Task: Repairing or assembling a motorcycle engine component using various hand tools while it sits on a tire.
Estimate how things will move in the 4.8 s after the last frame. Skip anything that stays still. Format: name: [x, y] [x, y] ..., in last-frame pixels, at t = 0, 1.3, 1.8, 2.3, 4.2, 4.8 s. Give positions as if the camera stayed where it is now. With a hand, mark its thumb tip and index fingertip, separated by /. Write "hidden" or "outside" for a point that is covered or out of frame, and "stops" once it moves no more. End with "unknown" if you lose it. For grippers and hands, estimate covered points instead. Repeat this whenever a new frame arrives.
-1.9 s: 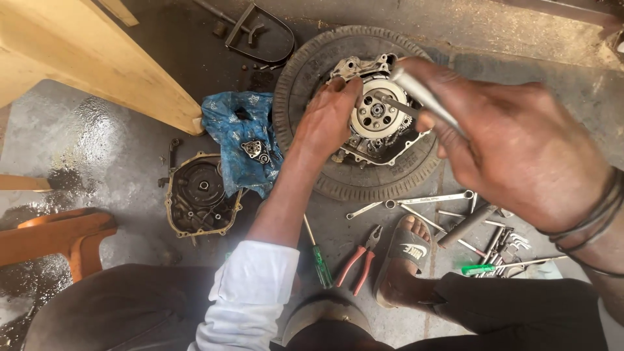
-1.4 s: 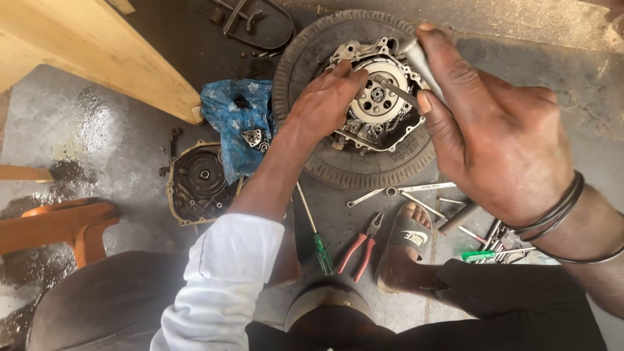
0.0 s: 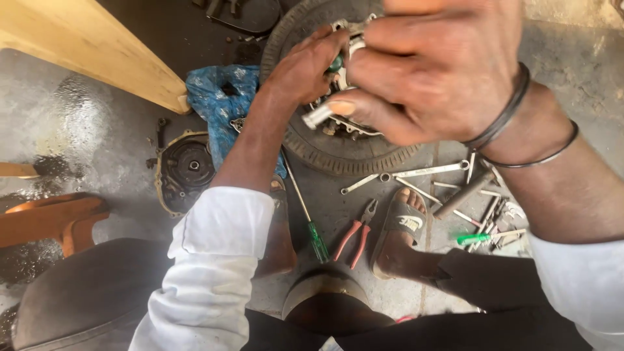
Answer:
metal T-handle socket wrench: [336, 105] [374, 48] [393, 119] [402, 119] hidden hidden
left hand: [337, 80]/[346, 49] [331, 86]/[339, 61] [330, 87]/[337, 64] [332, 85]/[340, 63] [350, 52]/[334, 41] [339, 54]/[325, 37]
right hand: [335, 122]/[378, 82] [361, 66]/[426, 42] [384, 188]/[372, 174] [400, 195]/[422, 179] unknown

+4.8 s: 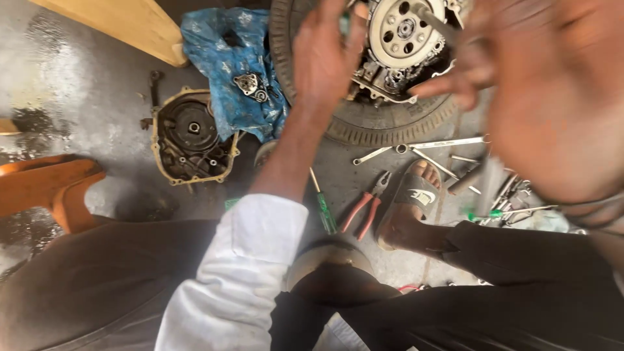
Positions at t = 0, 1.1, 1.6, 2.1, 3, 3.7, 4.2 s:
metal T-handle socket wrench: hidden [471, 65] [490, 51] [420, 11] [482, 3] [370, 151] [494, 12]
green-handled screwdriver: [344, 24] [335, 38] [340, 38] [320, 31] [341, 49] [316, 45] [338, 46]
left hand: [363, 14]/outside [344, 16]/[332, 27] [359, 21]/[337, 28] [338, 11]/[318, 22] [347, 28]/[346, 38] [326, 20]/[331, 34] [354, 26]/[348, 36]

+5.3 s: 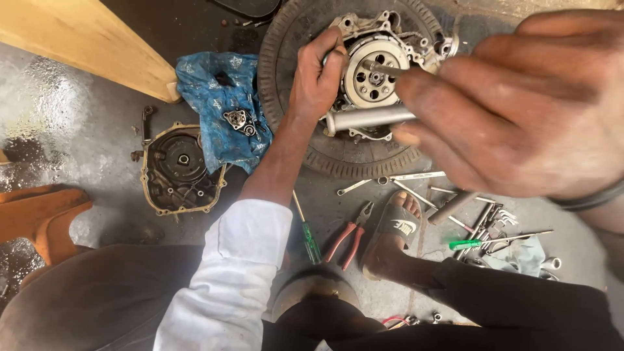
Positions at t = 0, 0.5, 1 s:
left hand: [340, 51]/[338, 62] [342, 54]/[338, 59] [332, 43]/[334, 45]

